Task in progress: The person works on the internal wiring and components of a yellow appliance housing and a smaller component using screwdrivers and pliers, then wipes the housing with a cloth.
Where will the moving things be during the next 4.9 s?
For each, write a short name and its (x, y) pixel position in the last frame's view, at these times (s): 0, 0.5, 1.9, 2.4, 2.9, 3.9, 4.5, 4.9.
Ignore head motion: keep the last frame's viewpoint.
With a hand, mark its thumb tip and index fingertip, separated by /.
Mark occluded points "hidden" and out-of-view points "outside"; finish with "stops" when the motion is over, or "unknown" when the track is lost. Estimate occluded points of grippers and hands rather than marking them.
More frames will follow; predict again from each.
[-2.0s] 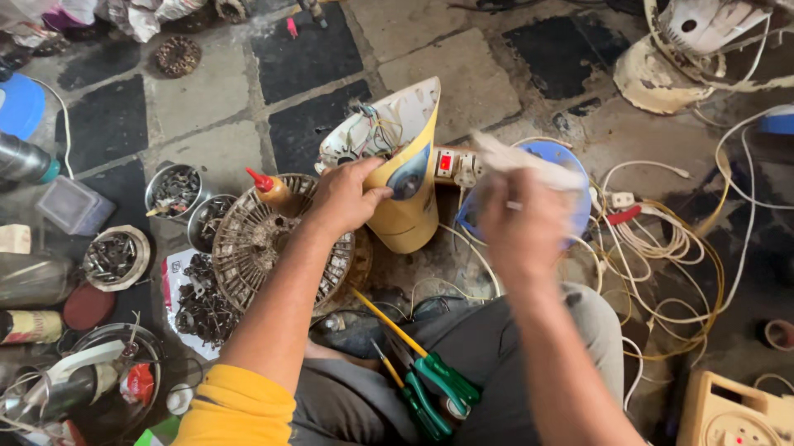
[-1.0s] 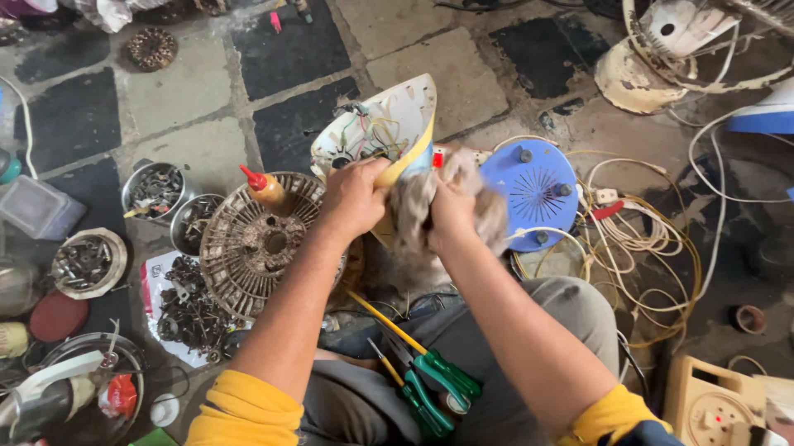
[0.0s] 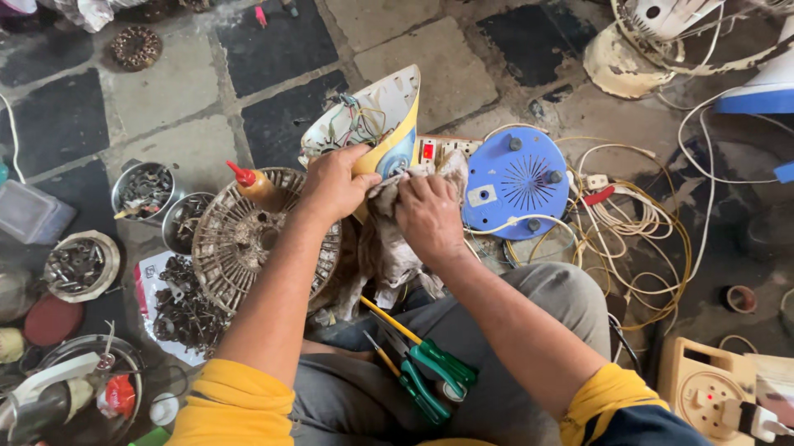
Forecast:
yellow appliance housing with wiring: (368, 134) (373, 133) (377, 150) (419, 148) (408, 160) stops
dirty beige cloth: (403, 235) (404, 230) (476, 216) (494, 217) (513, 195) stops
small round cream knob: (453, 390) (453, 390) (453, 390) (453, 390) (424, 348) (424, 284) (432, 299) (431, 281)
left hand: (381, 179)/(371, 150) (371, 182)/(374, 159) (379, 191)/(378, 165) (399, 218)/(415, 200) (411, 338)/(410, 337) (412, 281)/(423, 263) (411, 250)/(412, 241) (426, 293)/(419, 285)
right hand: (398, 205)/(401, 183) (440, 191)/(428, 191) (521, 163)/(525, 156) (509, 157)/(530, 136) (457, 225)/(457, 216) (444, 275)/(433, 276) (448, 241)/(431, 248) (470, 227)/(444, 230)

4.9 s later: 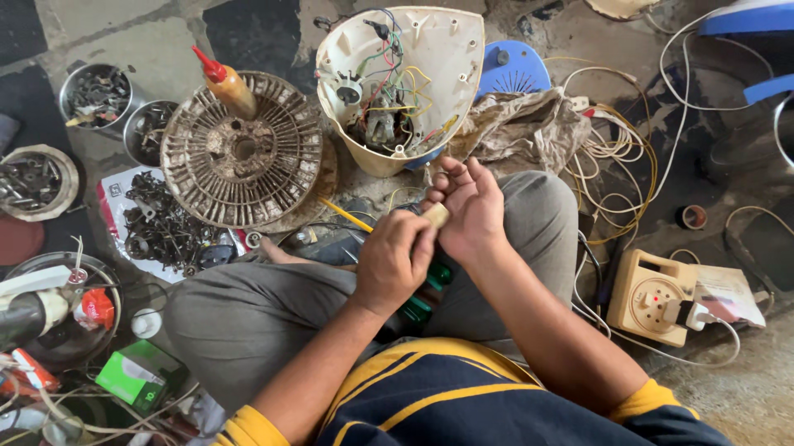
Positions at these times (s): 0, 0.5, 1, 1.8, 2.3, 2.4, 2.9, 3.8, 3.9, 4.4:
yellow appliance housing with wiring: (398, 87) (398, 87) (408, 78) (397, 75) (377, 44) (368, 42) (360, 40) (368, 52) stops
small round cream knob: (434, 217) (425, 204) (446, 181) (432, 161) (419, 118) (412, 98) (399, 79) (386, 89) (384, 84) (378, 83)
left hand: (429, 230)/(421, 222) (414, 200)/(406, 204) (425, 162)/(424, 127) (417, 159)/(416, 140) (394, 119)/(393, 98) (385, 103)/(382, 77) (372, 89)/(366, 60) (373, 103)/(355, 60) (377, 103)/(354, 56) (371, 92)/(345, 53)
right hand: (472, 161)/(444, 164) (436, 216)/(425, 203) (452, 186)/(445, 172) (447, 164)/(434, 162) (414, 124)/(423, 128) (406, 107)/(418, 111) (393, 87)/(410, 92) (407, 87)/outside (400, 83)/(395, 8) (393, 79)/(389, 14)

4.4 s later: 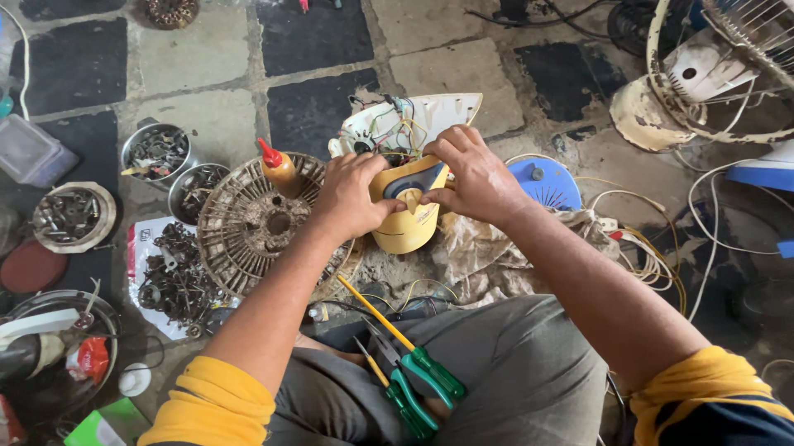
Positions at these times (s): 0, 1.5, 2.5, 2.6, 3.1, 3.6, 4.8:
yellow appliance housing with wiring: (406, 164) (397, 155) (403, 170) (414, 181) (412, 224) (415, 245) (412, 242)
small round cream knob: (411, 199) (425, 211) (415, 230) hidden hidden hidden hidden
left hand: (404, 207)/(385, 173) (400, 215)/(398, 192) (385, 227)/(392, 214) (374, 231)/(387, 229) (326, 240)/(340, 227) (354, 266)/(333, 245) (340, 257)/(336, 247)
right hand: (424, 201)/(428, 151) (418, 215)/(431, 213) (464, 219)/(449, 228) (504, 211)/(490, 215) (481, 269)/(485, 252) (464, 300)/(472, 274) (462, 296)/(477, 273)

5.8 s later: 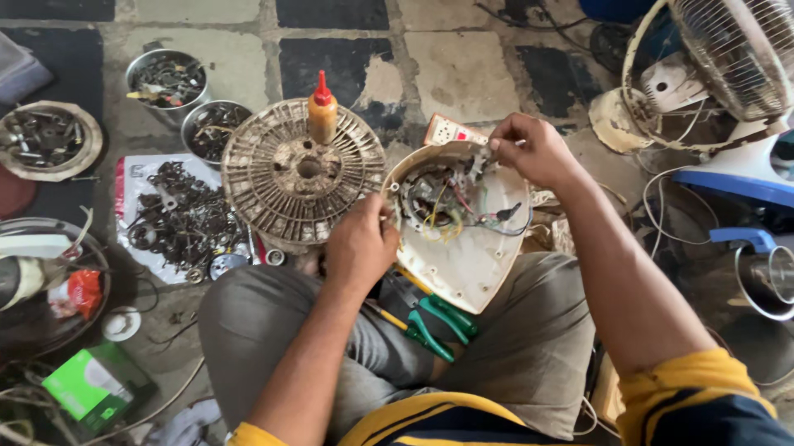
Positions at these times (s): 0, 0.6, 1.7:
yellow appliance housing with wiring: (459, 223) (462, 239) (462, 239)
left hand: (389, 222)/(383, 209) (473, 191)/(460, 162) (437, 181)/(439, 183)
right hand: (494, 144)/(496, 142) (479, 162)/(478, 157) (462, 169)/(457, 163)

